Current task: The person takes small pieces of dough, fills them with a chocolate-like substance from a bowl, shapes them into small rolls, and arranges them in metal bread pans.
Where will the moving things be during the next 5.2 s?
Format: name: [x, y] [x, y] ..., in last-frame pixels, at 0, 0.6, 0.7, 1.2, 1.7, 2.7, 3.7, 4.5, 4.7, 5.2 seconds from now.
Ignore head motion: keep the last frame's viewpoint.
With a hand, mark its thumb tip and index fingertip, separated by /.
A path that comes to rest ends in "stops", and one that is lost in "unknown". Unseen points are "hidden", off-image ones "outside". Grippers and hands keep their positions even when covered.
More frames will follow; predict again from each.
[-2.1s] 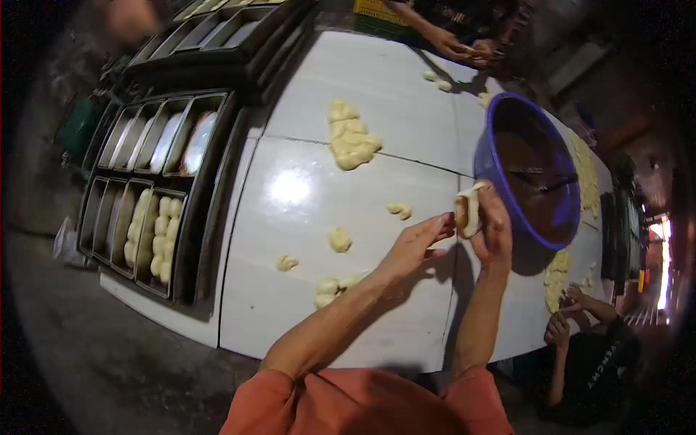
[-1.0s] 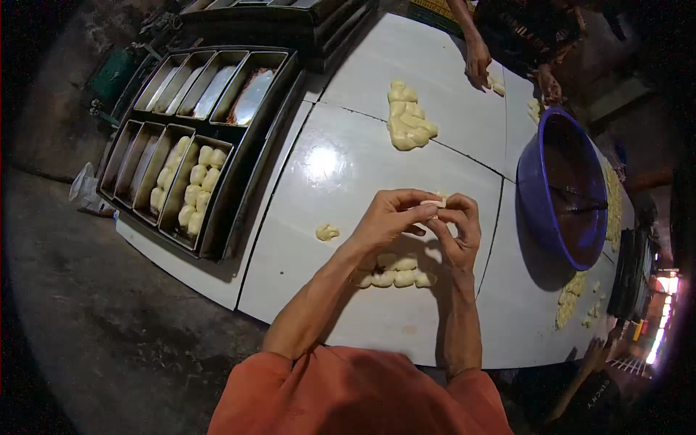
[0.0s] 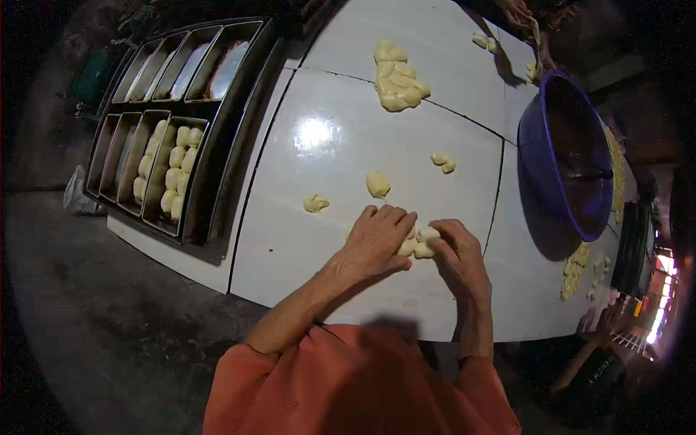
double row of dough rolls: [408, 247] [400, 250] [386, 249] [353, 256] [101, 168] [124, 156] stops
round dough piece: [378, 184] [378, 184] [378, 184] [378, 184] [378, 184] [378, 184] [414, 216] [369, 265] [482, 219] hidden
left hand: [412, 261]/[415, 219] [381, 273]/[397, 207] [370, 272]/[378, 208] [376, 252]/[368, 236] [133, 173]/[120, 157] [120, 200]/[106, 164] [400, 209]/[386, 169] [302, 210]/[294, 189] [309, 212]/[308, 195] [329, 221]/[329, 206]
right hand: [433, 245]/[437, 224] [409, 271]/[429, 215] [399, 271]/[413, 217] [395, 246]/[394, 226] [126, 158]/[124, 138] [379, 77]/[386, 69] [404, 218]/[411, 207] [369, 269]/[373, 264] [496, 205]/[493, 203] [538, 170]/[537, 169]

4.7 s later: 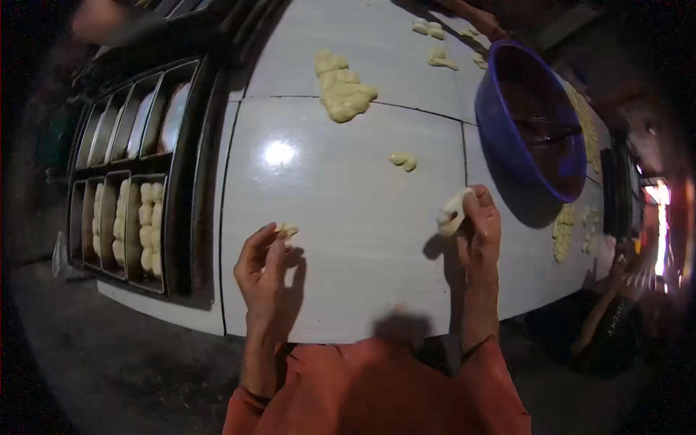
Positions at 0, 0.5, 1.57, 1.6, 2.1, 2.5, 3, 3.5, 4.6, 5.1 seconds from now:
round dough piece: [454, 212] hidden [339, 222] [334, 220] [320, 236] [341, 236] [335, 240] [342, 231] stops
curled dough piece: [403, 161] [403, 161] [403, 161] [403, 161] [403, 161] [403, 161] [403, 161] [397, 158] [339, 212] [304, 237]
left hand: [280, 243]/[276, 225] [302, 247]/[300, 231] [334, 212]/[340, 201] [333, 215]/[338, 201] [318, 211]/[328, 206] [342, 233]/[347, 218] [331, 240]/[327, 222] [339, 231]/[327, 206] [295, 235]/[293, 226] [299, 239]/[269, 200]
right hand: [467, 193]/[463, 191] [506, 143]/[505, 141] [341, 233]/[348, 199] [338, 232]/[343, 201] [332, 244]/[328, 219] [350, 213]/[356, 210] [343, 239]/[346, 227] [393, 158]/[394, 151] [339, 211]/[332, 203] [303, 232]/[305, 229]

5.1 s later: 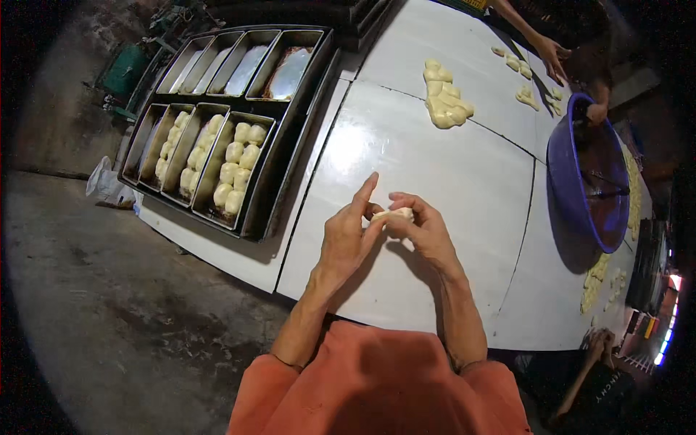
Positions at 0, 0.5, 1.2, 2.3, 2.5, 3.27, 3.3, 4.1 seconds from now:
curled dough piece: [396, 215] [426, 210] [447, 216] [574, 188] [586, 185] [451, 175] [450, 176] [459, 194]
left hand: [386, 218]/[372, 175] [377, 233]/[363, 193] [422, 208]/[416, 192] [472, 236]/[470, 225] [481, 228]/[479, 220] [447, 183]/[447, 177] [448, 183]/[446, 176] [453, 190]/[455, 181]
right hand: [395, 211]/[393, 210] [432, 205]/[434, 199] [455, 215]/[451, 207] [559, 194]/[558, 192] [589, 171]/[587, 174] [450, 194]/[458, 173] [447, 193]/[455, 174] [465, 184]/[467, 180]

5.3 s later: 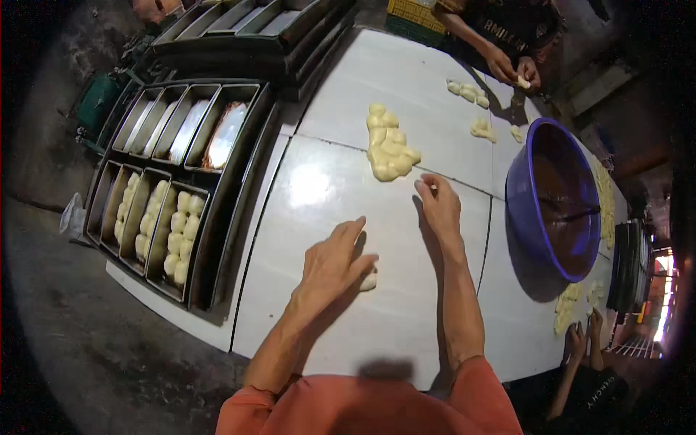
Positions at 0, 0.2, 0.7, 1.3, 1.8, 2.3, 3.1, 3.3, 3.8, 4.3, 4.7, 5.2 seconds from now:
pale dough piece: [409, 158] [409, 158] [407, 167] [478, 249] [384, 251] [346, 281] [402, 299] [404, 299] [489, 259] [550, 220] [538, 218] [455, 248]
left hand: [375, 259]/[363, 222] [381, 198]/[376, 172] [391, 182]/[389, 154] [385, 182]/[386, 154] [390, 255]/[393, 232] [340, 297]/[339, 267] [364, 331]/[368, 302] [358, 326]/[370, 300] [446, 333]/[436, 272] [431, 300]/[433, 277] [426, 307]/[425, 289] [441, 252]/[451, 250]
right hand: [419, 184]/[424, 179] [408, 159]/[420, 151] [403, 170]/[412, 160] [479, 256]/[486, 236] [388, 266]/[384, 237] [345, 286]/[343, 269] [403, 307]/[400, 283] [393, 309]/[395, 289] [424, 296]/[424, 283] [561, 211]/[558, 208] [538, 214]/[534, 212] [470, 231]/[464, 229]

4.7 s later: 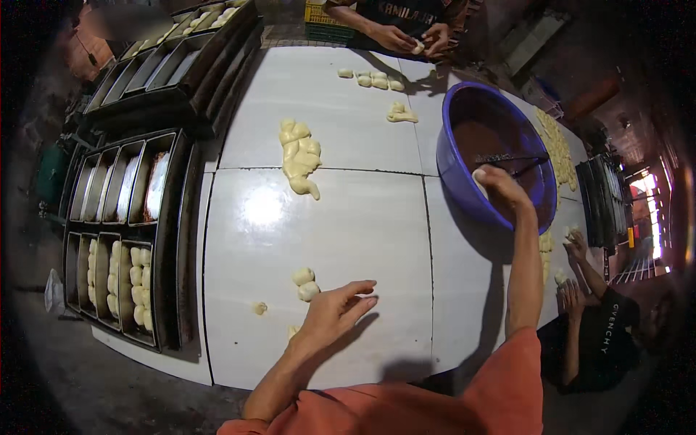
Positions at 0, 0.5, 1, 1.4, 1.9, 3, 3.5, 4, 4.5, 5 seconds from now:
pale dough piece: [480, 181] [386, 237] [327, 245] [324, 267] [340, 278] [325, 276] [325, 276] [325, 276] [325, 276] hidden
pale dough piece: [294, 332] [294, 332] [294, 332] [294, 332] hidden [315, 324] [337, 309] [490, 177] [486, 179] [365, 245]
left hand: [374, 302]/[371, 285] [367, 246]/[383, 240] [316, 257]/[320, 245] [312, 255]/[323, 253] [333, 276]/[344, 268] [308, 325]/[298, 299] [354, 311]/[317, 264] [368, 295]/[361, 270] [373, 299]/[370, 281] [344, 249]/[363, 247]
right hand: [477, 177]/[473, 176] [392, 217]/[387, 216] [324, 259]/[321, 250] [324, 284]/[316, 262] [338, 264]/[346, 262] [311, 326]/[306, 312] [337, 315]/[339, 291] [500, 165]/[496, 163] [482, 170]/[481, 172] [388, 222]/[371, 221]

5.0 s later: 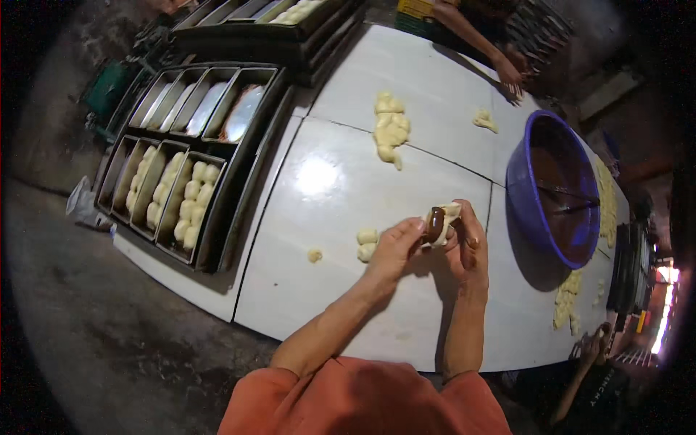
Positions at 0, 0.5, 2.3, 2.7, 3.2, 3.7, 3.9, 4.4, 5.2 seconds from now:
round dough piece: [367, 252] hidden [372, 247] [368, 267] stops
curled dough piece: [368, 236] hidden [372, 235] [367, 254] [363, 255] [363, 255] [363, 255] [363, 255] hidden
pale dough piece: hidden hidden [386, 231] [383, 249] [382, 248] [382, 248] [382, 248] [382, 248] hidden
pale dough piece: [440, 224] [394, 225] [387, 244] [385, 262] stops
pale dough lump: hidden hidden hidden hidden [398, 127] [402, 131] [409, 137] [462, 204] [364, 222]
left hand: [421, 222]/[434, 226] [389, 224]/[392, 216] [377, 254]/[375, 228] [375, 280]/[369, 244] [383, 155]/[378, 132] [388, 148]/[388, 129] [387, 149]/[387, 128] [395, 159]/[394, 137] [360, 238]/[359, 215]
right hand: [467, 209]/[450, 205] [401, 225]/[401, 217] [388, 250]/[390, 225] [386, 261]/[389, 240] [396, 130]/[410, 120] [399, 133]/[404, 129] [412, 144]/[411, 142] [470, 207]/[468, 182] [360, 229]/[362, 217]

